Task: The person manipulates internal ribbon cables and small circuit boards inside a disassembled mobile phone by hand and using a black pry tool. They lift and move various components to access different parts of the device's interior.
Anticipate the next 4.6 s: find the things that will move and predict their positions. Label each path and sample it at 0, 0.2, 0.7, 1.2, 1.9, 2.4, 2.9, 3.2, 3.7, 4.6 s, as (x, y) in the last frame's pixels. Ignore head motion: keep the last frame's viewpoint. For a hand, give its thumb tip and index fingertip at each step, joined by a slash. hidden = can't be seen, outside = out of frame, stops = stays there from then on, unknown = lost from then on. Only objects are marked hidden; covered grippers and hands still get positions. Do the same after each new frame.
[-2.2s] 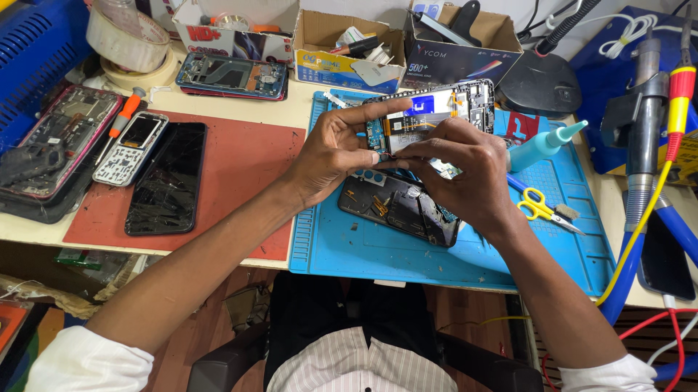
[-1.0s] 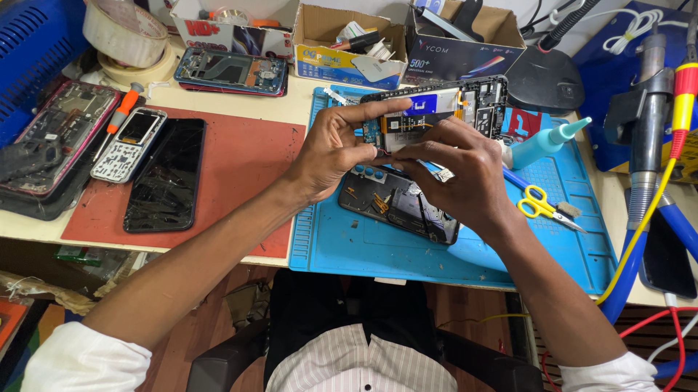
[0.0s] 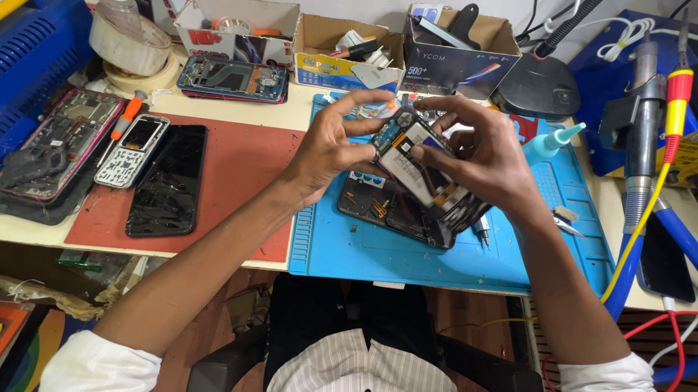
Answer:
opened smartphone with exposed battery: (430, 171) (403, 201) (401, 205) (403, 205) (412, 202) (404, 197) (404, 198) (405, 197) (404, 200) (416, 184)
left hand: (374, 154)/(390, 98) (373, 142)/(369, 96) (382, 146)/(367, 93) (385, 145)/(376, 112) (387, 160)/(383, 139) (396, 150)/(386, 131) (392, 145)/(394, 138) (393, 153)/(395, 141) (390, 156)/(396, 142) (417, 131)/(420, 120)
right hand: (415, 158)/(416, 108) (398, 180)/(400, 118) (388, 166)/(394, 119) (388, 163)/(397, 138) (403, 154)/(411, 150) (404, 154)/(410, 135) (410, 146)/(407, 134) (412, 142)/(405, 137) (401, 150)/(408, 132) (423, 138)/(431, 124)

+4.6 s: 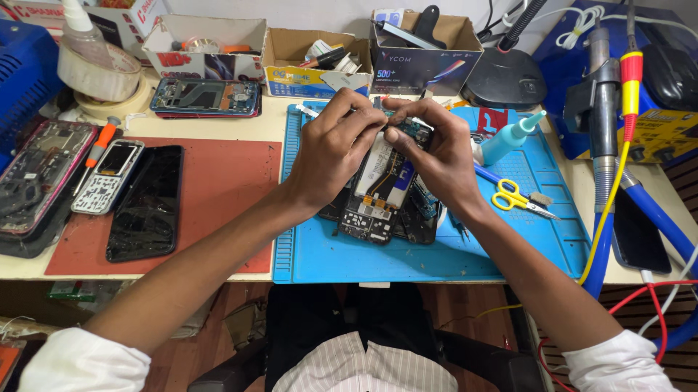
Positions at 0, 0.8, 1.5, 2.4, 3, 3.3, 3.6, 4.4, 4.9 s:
opened smartphone with exposed battery: (385, 180) (373, 188) (377, 184) (381, 179) (383, 181) (384, 180) (384, 180) (385, 183) (388, 184)
left hand: (379, 129)/(381, 118) (365, 140)/(367, 130) (371, 132)/(371, 124) (378, 135)/(373, 135) (384, 141)/(376, 134) (383, 145)/(376, 136) (384, 147)/(376, 139) (391, 150)/(379, 148) (396, 152)/(381, 141)
right hand: (388, 135)/(393, 121) (382, 132)/(377, 129) (384, 130)/(383, 126) (393, 132)/(402, 111) (396, 135)/(407, 119) (396, 137)/(414, 122) (397, 137)/(416, 123) (400, 136)/(422, 128) (404, 135)/(436, 122)

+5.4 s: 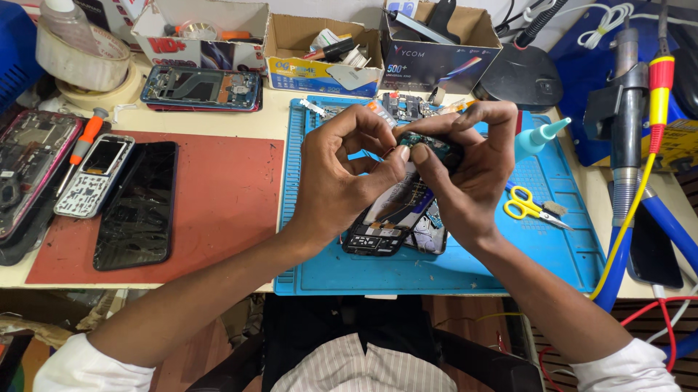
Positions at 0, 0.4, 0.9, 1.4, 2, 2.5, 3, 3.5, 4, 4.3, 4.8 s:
left hand: (407, 156)/(391, 145) (405, 160)/(391, 151) (405, 164)/(392, 152) (406, 158)/(387, 144) (400, 166)/(383, 149) (398, 167)/(382, 150) (397, 163)/(380, 149) (398, 158)/(381, 145) (401, 154)/(384, 136) (399, 161)/(384, 139) (400, 165)/(383, 149)
right hand: (415, 147)/(462, 130) (414, 151)/(463, 132) (413, 153)/(464, 132) (413, 146)/(462, 127) (412, 160)/(470, 147) (406, 165)/(465, 151) (405, 164)/(462, 155) (406, 161)/(462, 158) (408, 157)/(462, 152) (411, 155)/(470, 136) (411, 153)/(473, 132)

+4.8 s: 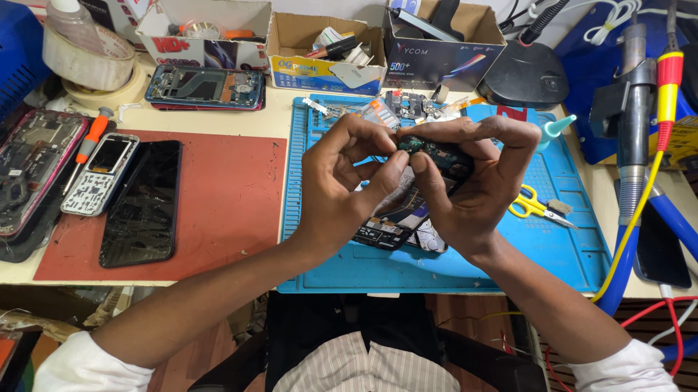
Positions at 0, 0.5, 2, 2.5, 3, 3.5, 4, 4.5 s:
left hand: (402, 165)/(385, 149) (401, 165)/(383, 144) (398, 161)/(381, 130) (397, 160)/(382, 138) (393, 155)/(387, 143) (400, 158)/(402, 146) stops
right hand: (413, 153)/(476, 132) (414, 158)/(466, 144) (404, 164)/(460, 163) (410, 151)/(465, 138) (417, 138)/(457, 114) (416, 136)/(452, 112) stops

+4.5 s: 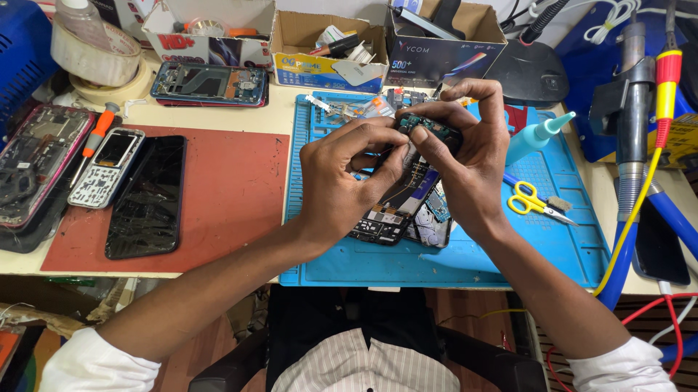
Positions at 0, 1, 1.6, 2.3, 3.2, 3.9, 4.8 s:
left hand: (403, 150)/(406, 137) (400, 144)/(391, 135) (404, 147)/(389, 128) (395, 145)/(381, 124) (397, 141)/(360, 101) (378, 139)/(363, 100) (394, 142)/(386, 134)
right hand: (414, 130)/(451, 100) (417, 132)/(452, 84) (415, 134)/(461, 93) (409, 134)/(452, 97) (396, 142)/(440, 106) (400, 141)/(441, 103) (410, 134)/(439, 95)

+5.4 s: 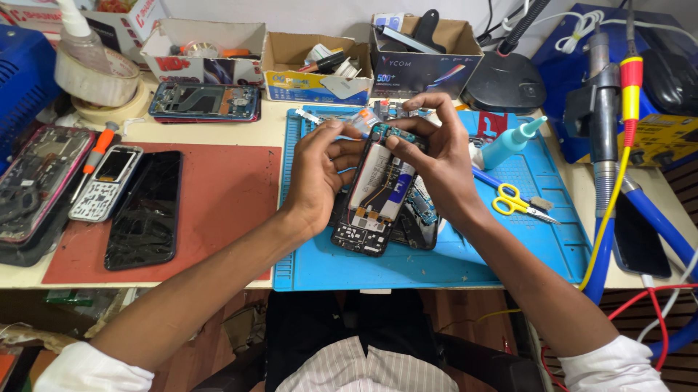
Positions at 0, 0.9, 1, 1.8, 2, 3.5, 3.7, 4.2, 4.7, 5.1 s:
opened smartphone with exposed battery: (378, 191) (381, 191) (379, 192) (377, 192) (375, 192) (389, 191) (398, 181) (416, 166) (410, 167) (407, 167)
left hand: (333, 124)/(354, 135) (288, 121)/(330, 142) (289, 121)/(330, 141) (368, 151)/(368, 138) (373, 156)/(367, 137) (387, 166)/(380, 152) (381, 149)/(379, 151) (395, 173)/(392, 154) (384, 165)/(385, 155) (380, 159)/(383, 149)
right hand: (388, 142)/(409, 108) (390, 147)/(409, 124) (390, 146)/(410, 126) (390, 143)/(392, 125) (393, 143)/(392, 125) (402, 133)/(398, 120) (421, 122)/(417, 108) (441, 109)/(438, 95) stops

